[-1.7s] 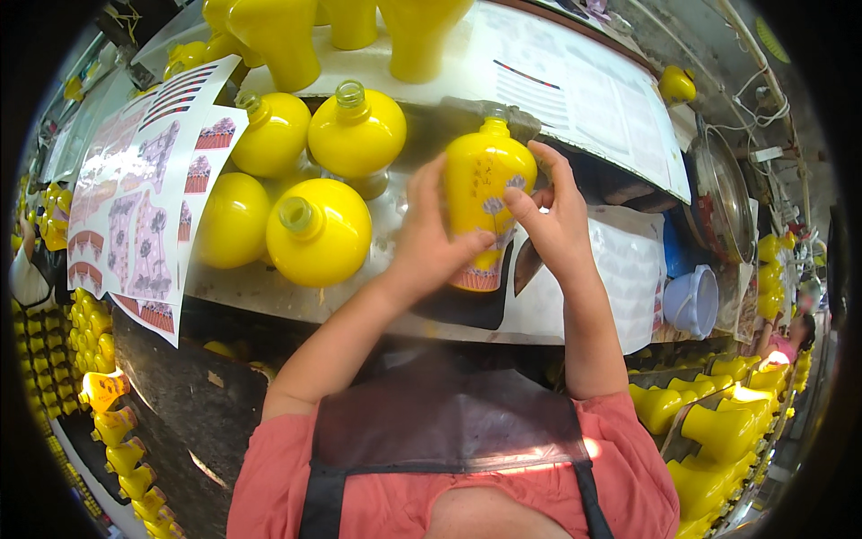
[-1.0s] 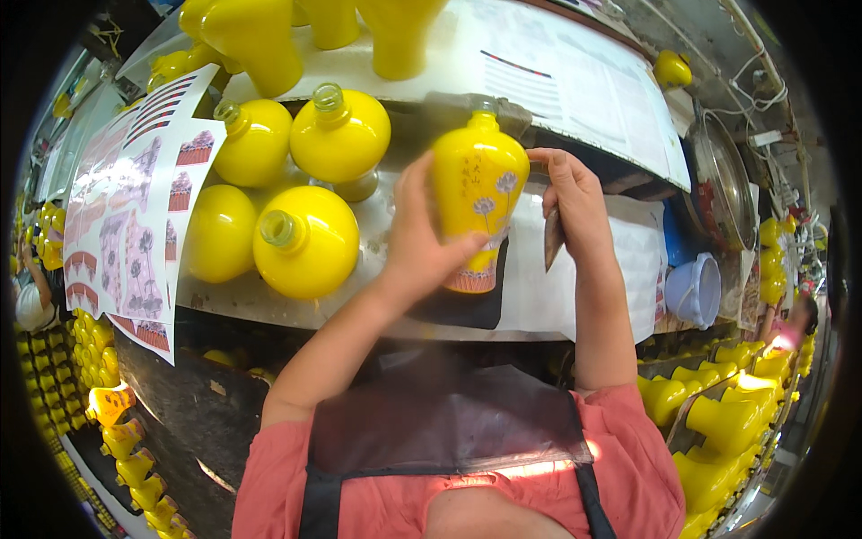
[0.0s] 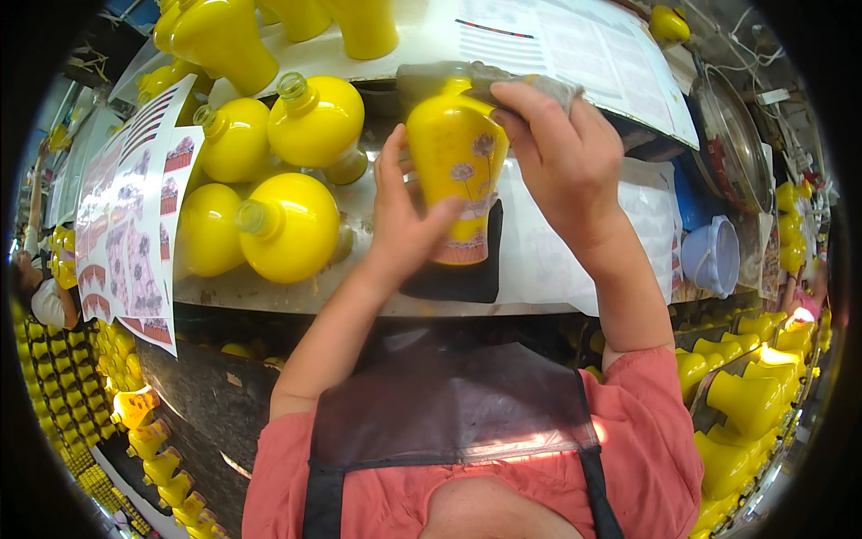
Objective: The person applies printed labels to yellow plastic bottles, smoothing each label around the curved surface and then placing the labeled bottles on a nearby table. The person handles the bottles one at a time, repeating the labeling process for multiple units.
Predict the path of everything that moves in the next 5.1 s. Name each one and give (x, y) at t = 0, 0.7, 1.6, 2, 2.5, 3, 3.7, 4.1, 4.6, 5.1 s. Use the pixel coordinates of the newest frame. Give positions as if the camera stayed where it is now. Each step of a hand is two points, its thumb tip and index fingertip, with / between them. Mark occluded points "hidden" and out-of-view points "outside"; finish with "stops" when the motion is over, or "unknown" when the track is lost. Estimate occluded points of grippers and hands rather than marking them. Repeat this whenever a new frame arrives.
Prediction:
brown flat scraper: (488, 94) (523, 232) (552, 212) (529, 263) (511, 258) (516, 256) (509, 259) (513, 259) (535, 173) (474, 179)
left hand: (456, 201)/(399, 131) (463, 131)/(441, 100) (448, 134)/(436, 102) (449, 172)/(412, 114) (468, 190)/(407, 115) (447, 174)/(410, 111) (449, 170)/(411, 113) (460, 176)/(412, 112) (484, 199)/(405, 115) (473, 253)/(415, 166)
right hand: (508, 131)/(502, 95) (513, 174)/(518, 144) (517, 137)/(525, 111) (492, 205)/(516, 137) (487, 199)/(513, 131) (485, 191)/(515, 121) (472, 202)/(513, 130) (479, 204)/(511, 133) (543, 142)/(528, 120) (512, 192)/(496, 190)

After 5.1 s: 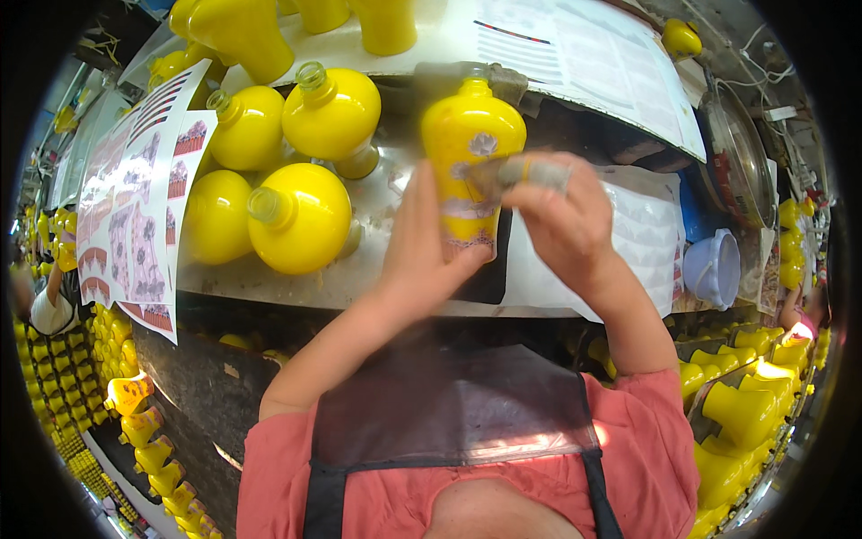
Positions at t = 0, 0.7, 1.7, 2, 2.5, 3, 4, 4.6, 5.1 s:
brown flat scraper: (488, 179) (546, 164) (485, 247) (471, 251) (501, 264) (517, 224) (526, 213) (535, 207) (539, 187)
left hand: (480, 254)/(428, 164) (458, 249)/(433, 178) (457, 246)/(437, 188) (457, 251)/(426, 181) (454, 198)/(432, 149) (459, 202)/(454, 161) (472, 111)/(456, 97) (461, 121)/(453, 101) (490, 165)/(448, 102)
right hand: (524, 194)/(510, 192) (543, 172)/(564, 150) (504, 257)/(499, 249) (506, 252)/(503, 243) (479, 208)/(520, 154) (489, 164)/(524, 116) (486, 151)/(507, 112) (493, 145)/(505, 109) (484, 121)/(512, 110)

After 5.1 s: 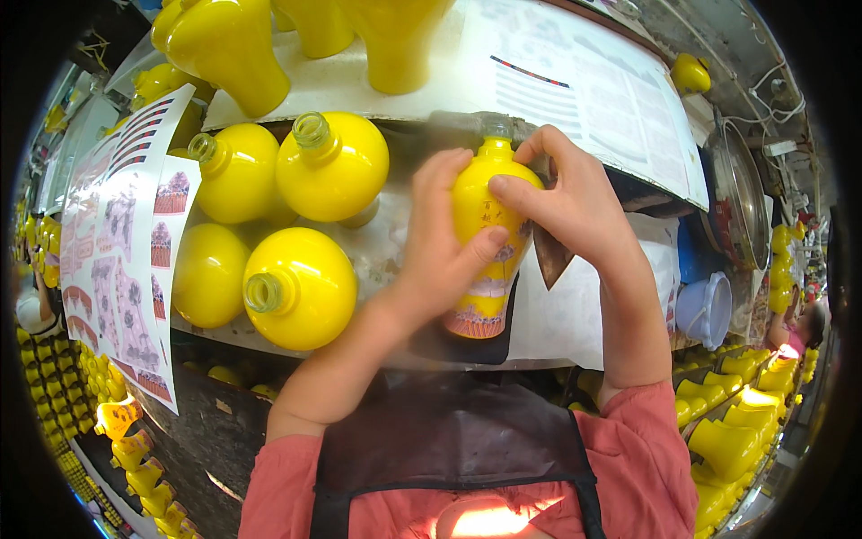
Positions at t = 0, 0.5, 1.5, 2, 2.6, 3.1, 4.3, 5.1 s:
brown flat scraper: (551, 256) (547, 251) (452, 325) (467, 316) (566, 195) (521, 154) (471, 321) (526, 261)
left hand: (503, 232)/(462, 155) (506, 252)/(462, 152) (404, 190)/(446, 153) (435, 177)/(447, 147) (476, 213)/(446, 154) (496, 205)/(452, 147) (475, 174)/(466, 145) (466, 225)/(412, 169)
right hand: (502, 184)/(527, 166) (494, 177)/(526, 166) (480, 333)/(474, 328) (505, 324)/(492, 329) (551, 206)/(575, 180) (532, 154)/(529, 123) (508, 321)/(500, 317) (526, 272)/(542, 259)

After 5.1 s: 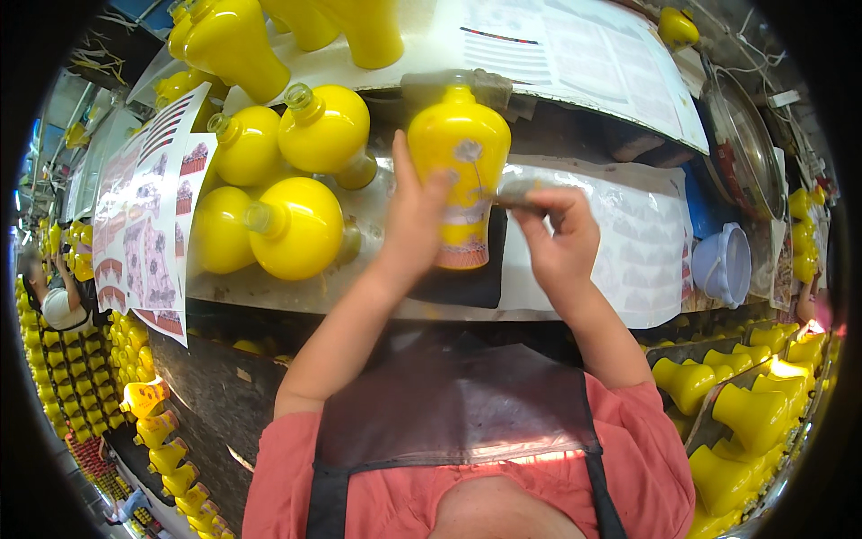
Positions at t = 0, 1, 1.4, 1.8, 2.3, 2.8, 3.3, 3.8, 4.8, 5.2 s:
brown flat scraper: (509, 201) (523, 152) (492, 174) (496, 180) (507, 163) (497, 92) (464, 200) (473, 226) (505, 220) (521, 160)
left hand: (446, 171)/(399, 132) (480, 212)/(422, 138) (490, 214)/(415, 138) (488, 216)/(408, 145) (476, 252)/(426, 169) (482, 279)/(420, 177) (476, 261)/(428, 180) (462, 256)/(429, 190) (464, 259)/(452, 187) (467, 248)/(427, 186)
right hand: (511, 213)/(523, 197) (521, 162)/(543, 140) (495, 171)/(491, 151) (507, 169)/(529, 144) (512, 151)/(525, 130) (500, 81)/(494, 65) (491, 232)/(466, 219) (484, 269)/(466, 248) (509, 224)/(525, 219) (519, 179)/(533, 170)

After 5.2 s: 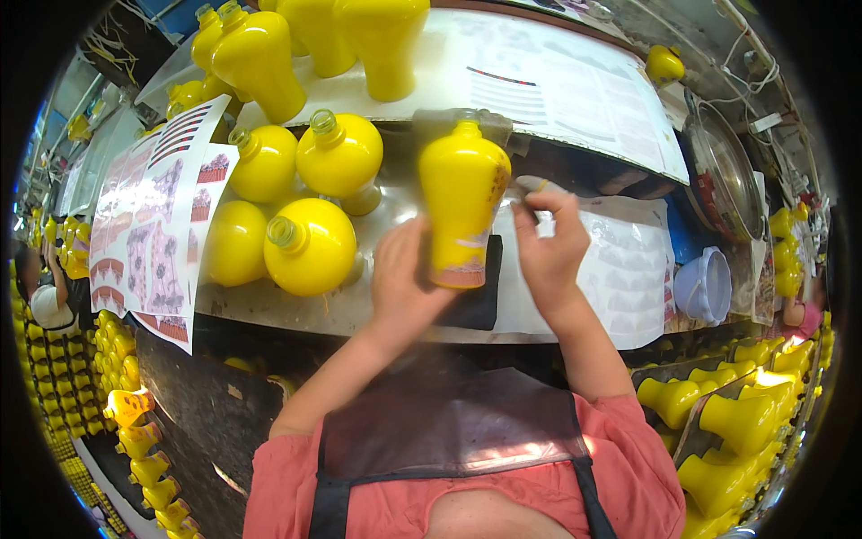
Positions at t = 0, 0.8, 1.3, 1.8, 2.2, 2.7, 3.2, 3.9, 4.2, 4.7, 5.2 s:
yellow bottle with flower decals: (463, 198) (463, 194) (461, 198) (460, 203) (441, 205) (440, 221) (463, 231) (471, 234) (473, 234) stops
brown flat scraper: (519, 194) (528, 267) (514, 256) (539, 238) (490, 311) (515, 320) (539, 156) (528, 142) (544, 177) (539, 162) (535, 158)
narrow red and blue decal strip: (502, 77) (502, 77) (502, 77) (502, 77) (502, 77) (502, 77) (502, 77) (480, 79) (493, 99) (500, 105) (507, 105)
left hand: (465, 274)/(433, 215) (470, 274)/(440, 208) (454, 212)/(410, 158) (425, 187)/(410, 155) (405, 217)/(436, 216) (393, 210)/(401, 183) (445, 199)/(441, 163) (453, 209)/(444, 174) (456, 213)/(448, 177) (451, 195)/(436, 152) (469, 163)/(474, 142)
right hand: (516, 211)/(529, 204) (540, 237)/(532, 231) (502, 197)/(508, 177) (525, 186)/(519, 186) (480, 256)/(485, 242) (508, 257)/(504, 242) (536, 107)/(537, 89) (512, 96)/(514, 100) (525, 129)/(522, 126) (523, 115)/(525, 113) (517, 110)/(521, 112)

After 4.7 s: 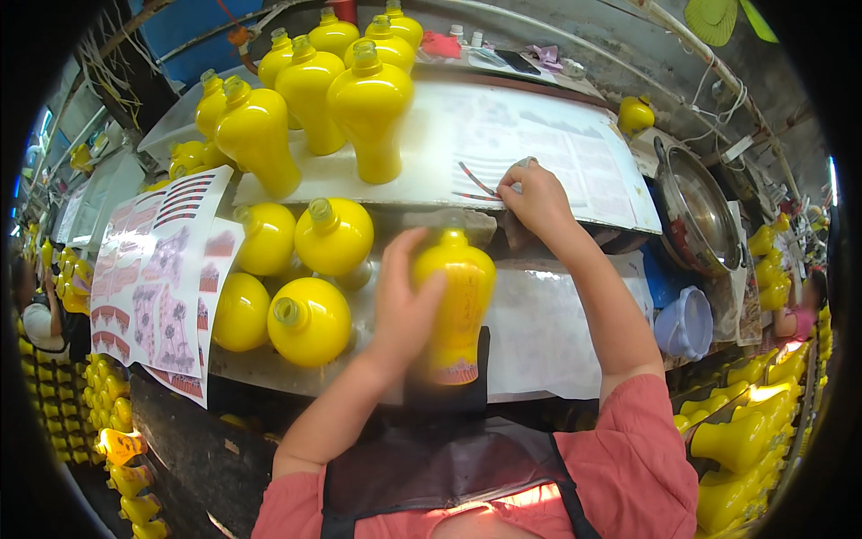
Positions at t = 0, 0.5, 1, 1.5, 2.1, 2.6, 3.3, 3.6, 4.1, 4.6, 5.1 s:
yellow bottle with flower decals: (454, 303) (457, 303) (457, 313) (457, 313) (457, 307) (467, 318) (467, 324) (468, 325) (468, 324) (464, 321) (459, 326)
brown flat scraper: (517, 232) (513, 231) (583, 319) (527, 295) (508, 298) (525, 340) (524, 342) (526, 344) (533, 330) (520, 375) (520, 370)
narrow red and blue decal strip: (480, 182) (485, 185) (505, 272) (467, 241) (462, 244) (473, 273) (475, 281) (476, 282) (478, 280) (471, 277) (462, 275)
left hand: (435, 273)/(421, 233) (451, 246)/(455, 225) (483, 253)/(494, 253) (443, 232)/(435, 242) (440, 236)/(435, 241) (442, 266)/(441, 263) (445, 270)/(444, 264) (447, 272)/(446, 266) (449, 270)/(448, 264) (446, 264)/(439, 232) (454, 328)/(424, 225)
right hand: (501, 189)/(503, 186) (495, 187)/(498, 187) (528, 262)/(529, 260) (487, 241)/(489, 245) (478, 243)/(485, 254) (496, 272)/(499, 279) (494, 277)/(502, 281) (497, 279)/(503, 282) (500, 263)/(494, 252) (481, 322)/(495, 262) (482, 317)/(496, 254)

